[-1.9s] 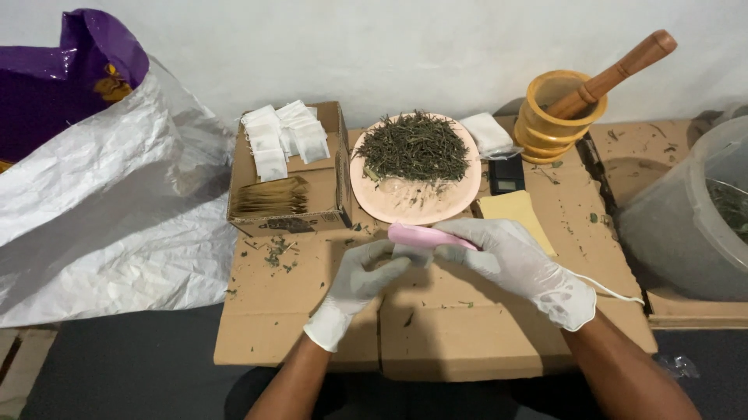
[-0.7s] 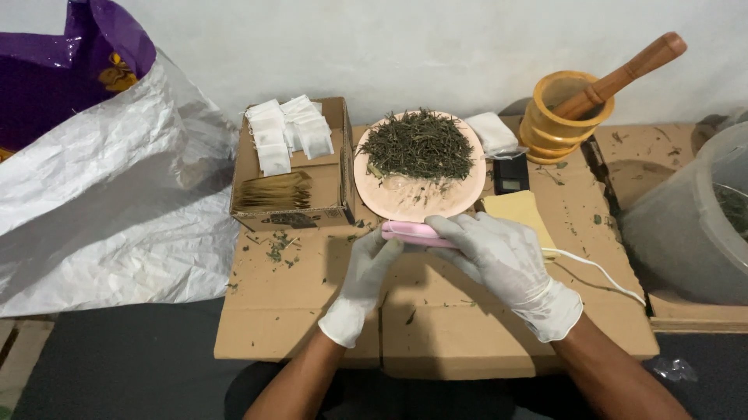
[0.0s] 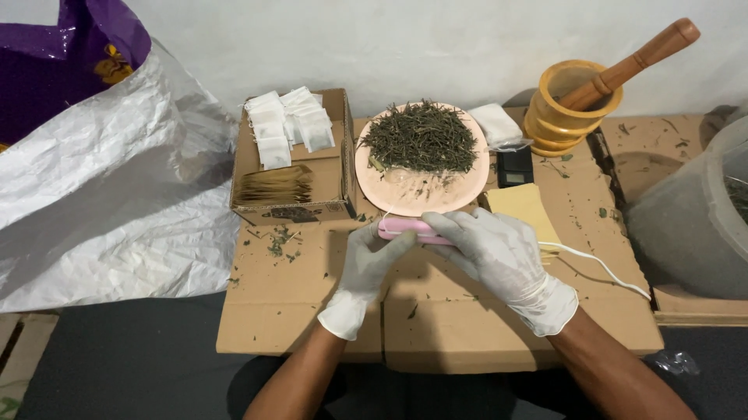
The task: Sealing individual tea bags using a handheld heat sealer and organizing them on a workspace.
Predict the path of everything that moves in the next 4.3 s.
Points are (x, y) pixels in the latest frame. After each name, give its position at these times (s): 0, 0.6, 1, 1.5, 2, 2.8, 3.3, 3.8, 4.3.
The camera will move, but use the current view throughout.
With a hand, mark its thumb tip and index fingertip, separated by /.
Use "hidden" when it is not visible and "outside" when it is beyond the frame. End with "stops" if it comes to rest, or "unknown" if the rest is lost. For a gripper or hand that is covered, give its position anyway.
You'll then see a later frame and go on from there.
left hand: (425, 229)/(420, 232) (423, 242)/(413, 235) (420, 254)/(410, 235) (412, 242)/(411, 234) (416, 238)/(413, 229) (417, 238)/(415, 235) (417, 241)/(411, 243) (426, 242)/(419, 242) (429, 241)/(420, 247)

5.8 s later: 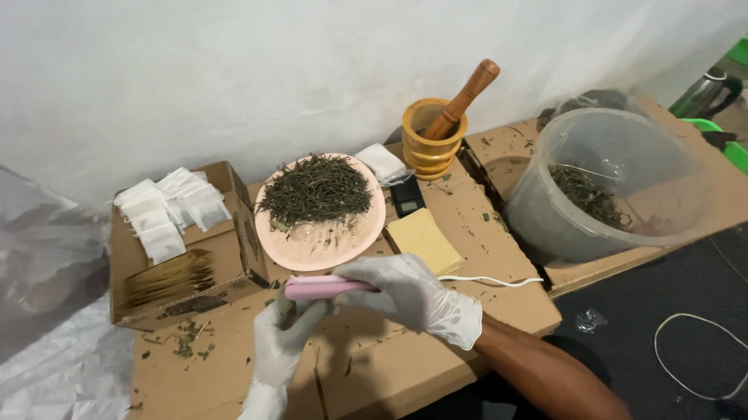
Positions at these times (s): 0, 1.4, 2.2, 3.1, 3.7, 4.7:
pink handheld heat sealer: (331, 286) (331, 284) (332, 287) (338, 286) (340, 287) (338, 311)
right hand: (338, 299)/(331, 279) (340, 301)/(331, 282) (342, 298)/(335, 276) (345, 311)/(339, 282) (346, 305)/(337, 283) (347, 325)/(332, 302)

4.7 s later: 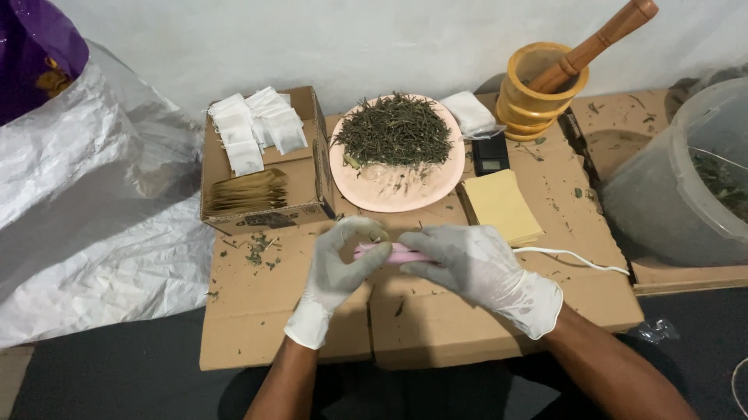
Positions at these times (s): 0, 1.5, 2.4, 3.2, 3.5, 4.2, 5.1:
pink handheld heat sealer: (400, 253) (405, 232) (404, 231) (406, 231) (408, 230) (408, 237) (419, 252)
left hand: (393, 244)/(384, 232) (397, 240)/(396, 243) (393, 243)/(393, 242) (398, 242)/(396, 241) (397, 241)/(396, 244) (397, 246)/(396, 242) (400, 258)/(391, 268)
right hand: (406, 268)/(395, 243) (388, 245)/(382, 222) (385, 244)/(377, 222) (395, 238)/(388, 219) (413, 245)/(405, 222) (407, 251)/(398, 226) (417, 269)/(412, 229)

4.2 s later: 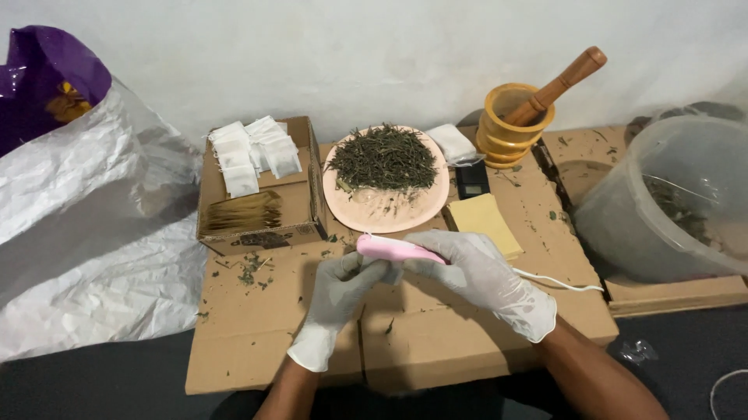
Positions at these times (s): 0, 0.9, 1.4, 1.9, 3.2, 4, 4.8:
pink handheld heat sealer: (401, 251) (412, 263) (485, 227) (554, 206) (523, 222) (535, 228) (535, 228)
white tea bag: (390, 271) (386, 275) (356, 251) (337, 244) (324, 240) (326, 241) (378, 271)
brown paper sachet: (484, 225) (484, 225) (484, 225) (484, 225) (484, 225) (482, 233) (411, 263)
left hand: (390, 262)/(389, 259) (392, 273)/(384, 283) (363, 257)/(360, 267) (339, 250)/(339, 254) (335, 242)/(332, 251) (334, 243)/(334, 253) (387, 284)/(381, 276)
right hand: (400, 264)/(391, 242) (409, 281)/(404, 245) (481, 248)/(488, 204) (540, 221)/(562, 199) (511, 226)/(510, 202) (505, 271)/(495, 255) (427, 252)/(425, 252)

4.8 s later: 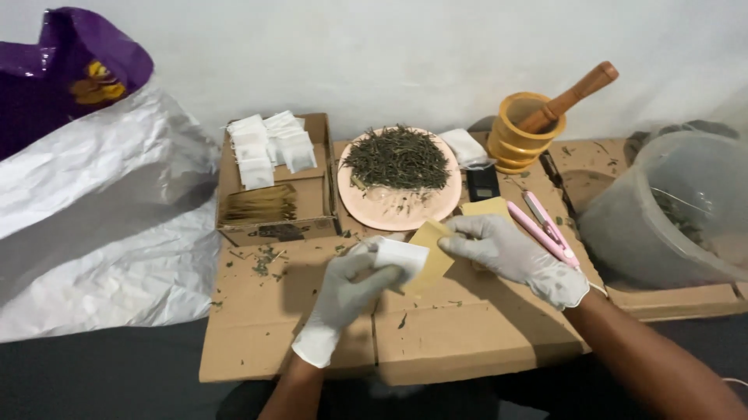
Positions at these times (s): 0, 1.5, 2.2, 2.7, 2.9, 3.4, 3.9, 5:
white tea bag: (400, 262) (405, 257) (431, 253) (446, 250) (462, 267) (437, 291) (438, 287) (444, 296)
brown paper sachet: (429, 257) (393, 262) (398, 269) (407, 226) (410, 236) (413, 251) (411, 256) (421, 266)
left hand: (409, 274)/(403, 267) (398, 263)/(394, 267) (369, 238)/(381, 255) (346, 235)/(355, 230) (384, 251)/(377, 236) (417, 260)/(401, 257) (409, 262)/(398, 260) (422, 295)/(428, 231)
right hand: (444, 248)/(441, 247) (410, 251)/(400, 251) (422, 255)/(416, 226) (438, 233)/(443, 232) (434, 241)/(454, 253) (421, 275)/(435, 274) (419, 262)/(432, 270) (428, 273)/(438, 274)

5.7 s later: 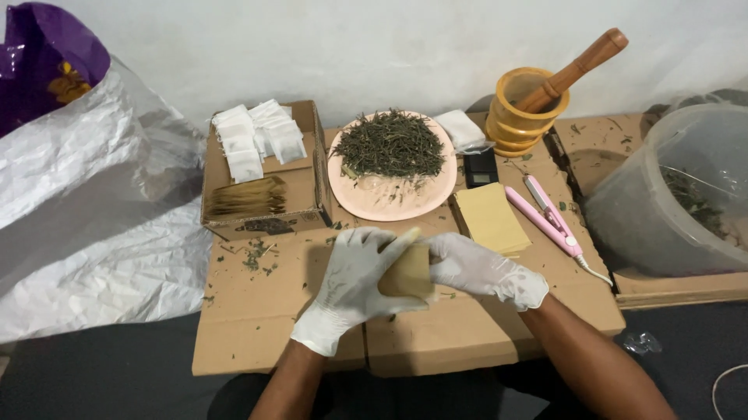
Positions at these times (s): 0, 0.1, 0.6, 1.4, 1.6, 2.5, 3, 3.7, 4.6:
white tea bag: (441, 292) (441, 292) (445, 293) (443, 287) (443, 285) (444, 235) (431, 228) (417, 224) (410, 228)
brown paper sachet: (408, 271) (409, 272) (413, 275) (414, 265) (410, 263) (408, 256) (402, 251) (391, 240) (393, 243)
left hand: (423, 308)/(418, 231) (423, 308)/(423, 237) (424, 305)/(424, 235) (439, 298)/(419, 229) (425, 291)/(417, 226) (432, 289)/(404, 213) (429, 280)/(396, 210) (411, 265)/(379, 200) (416, 261)/(380, 206)
right hand: (427, 279)/(420, 277) (410, 277)/(396, 266) (425, 277)/(417, 272) (438, 260)/(442, 268) (426, 271)/(424, 260) (443, 220)/(435, 202) (430, 221)/(429, 203) (418, 226)/(418, 191) (419, 239)/(411, 232)

